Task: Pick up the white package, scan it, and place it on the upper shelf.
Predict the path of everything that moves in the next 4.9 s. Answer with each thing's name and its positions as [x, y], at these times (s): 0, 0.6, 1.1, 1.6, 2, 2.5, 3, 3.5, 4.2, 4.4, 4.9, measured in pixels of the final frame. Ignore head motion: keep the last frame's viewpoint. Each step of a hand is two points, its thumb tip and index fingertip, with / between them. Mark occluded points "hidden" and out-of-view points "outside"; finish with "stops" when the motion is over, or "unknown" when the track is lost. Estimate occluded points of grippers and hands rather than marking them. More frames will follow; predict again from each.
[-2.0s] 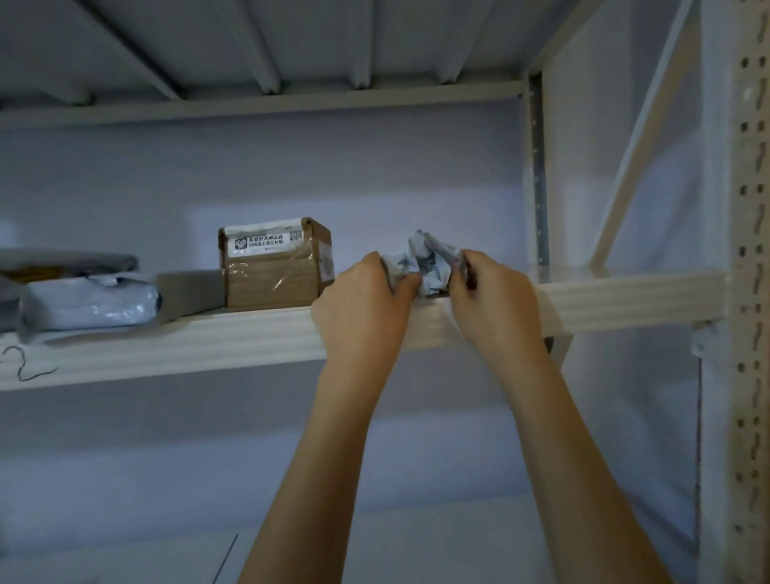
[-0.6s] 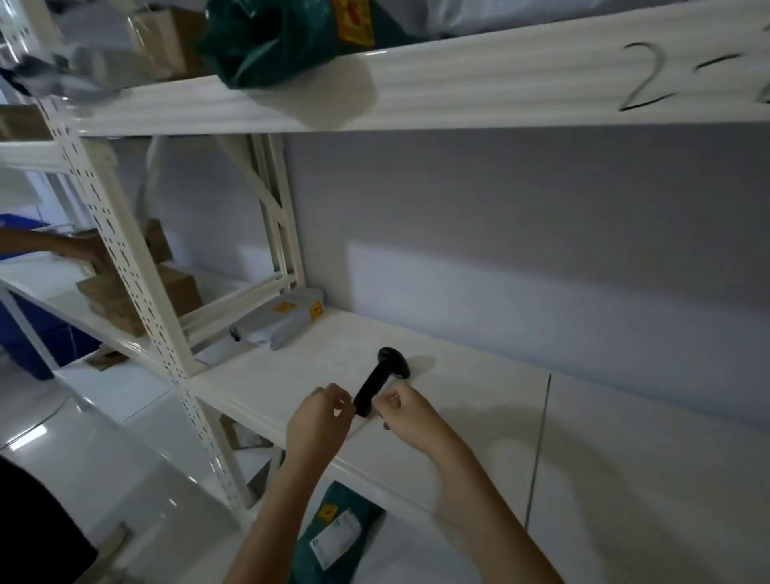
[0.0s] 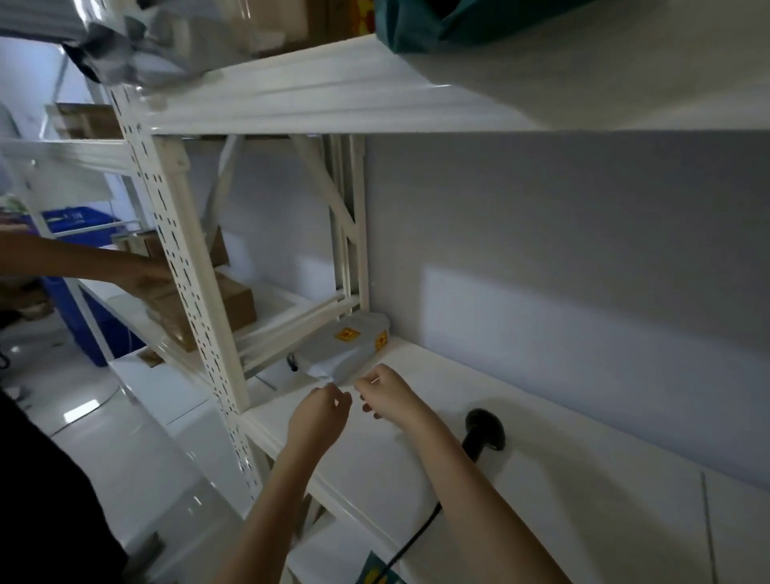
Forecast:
white package with yellow stickers: [345, 346] [345, 346] [342, 347] [339, 342] [356, 344] [355, 359] [402, 371] [408, 423] [422, 389] [425, 381] [436, 357]
black barcode scanner: [479, 438] [479, 438] [479, 438] [479, 438] [479, 438] [479, 438] [479, 438] [477, 441] [474, 445] [469, 448] [445, 381]
left hand: [342, 389]/[337, 400] [318, 377]/[309, 350] [339, 374]/[332, 353] [332, 359]/[330, 363] [339, 340]/[336, 341] [345, 336]/[333, 345] [369, 388]/[381, 381] [383, 399]/[429, 347] [390, 379]/[399, 373] [394, 381]/[398, 369] [414, 383]/[410, 366]
right hand: [356, 381]/[359, 385] [316, 359]/[319, 362] [353, 373]/[348, 377] [346, 367]/[335, 369] [344, 348]/[347, 356] [361, 361]/[372, 361] [400, 395]/[410, 387] [417, 418]/[430, 387] [451, 471]/[457, 477] [457, 453]/[460, 455] [423, 386]/[433, 374]

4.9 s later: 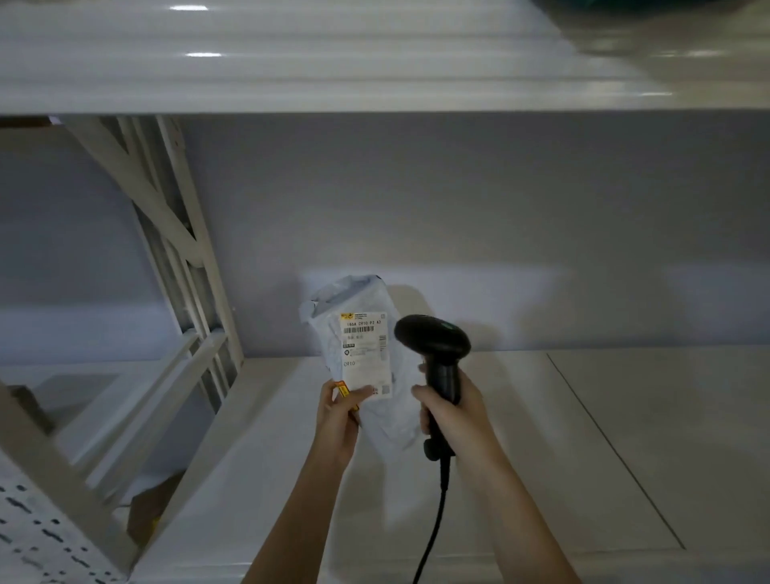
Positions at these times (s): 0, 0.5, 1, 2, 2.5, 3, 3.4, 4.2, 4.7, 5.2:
white package with yellow stickers: [367, 359] [378, 344] [363, 376] [440, 396] outside outside outside hidden outside outside
black barcode scanner: [439, 376] [411, 391] [436, 386] [517, 422] [573, 447] hidden hidden hidden hidden hidden
left hand: [372, 395]/[356, 380] [393, 407]/[376, 387] [370, 404]/[360, 390] [418, 390]/[424, 386] outside outside unknown
right hand: [414, 392]/[417, 376] [387, 407]/[399, 409] [418, 406]/[437, 398] [515, 378]/[502, 366] outside outside unknown

